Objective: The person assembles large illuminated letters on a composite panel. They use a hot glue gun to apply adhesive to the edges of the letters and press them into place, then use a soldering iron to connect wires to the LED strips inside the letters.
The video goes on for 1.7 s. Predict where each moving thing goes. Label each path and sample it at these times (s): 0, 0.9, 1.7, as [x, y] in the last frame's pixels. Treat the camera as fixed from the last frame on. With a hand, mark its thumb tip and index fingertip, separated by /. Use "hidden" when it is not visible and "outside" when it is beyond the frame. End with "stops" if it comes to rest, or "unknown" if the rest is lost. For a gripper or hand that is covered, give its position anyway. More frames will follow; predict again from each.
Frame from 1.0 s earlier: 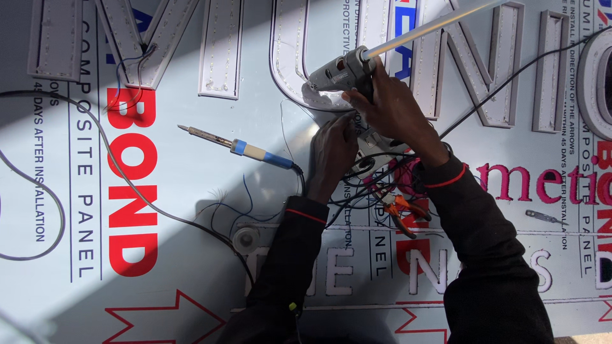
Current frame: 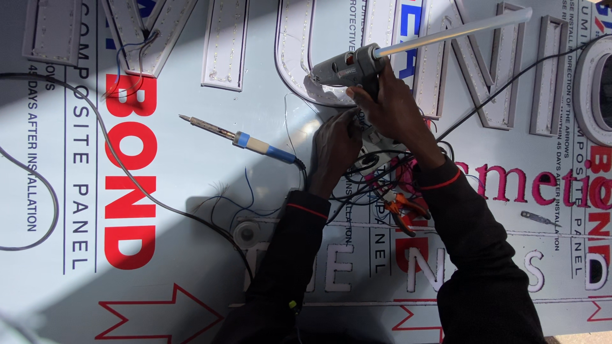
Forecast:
gray hot glue gun: [348, 69] [341, 69] [331, 60]
right hand: [351, 96]/[369, 73] [345, 96]/[364, 73] [335, 84]/[345, 110]

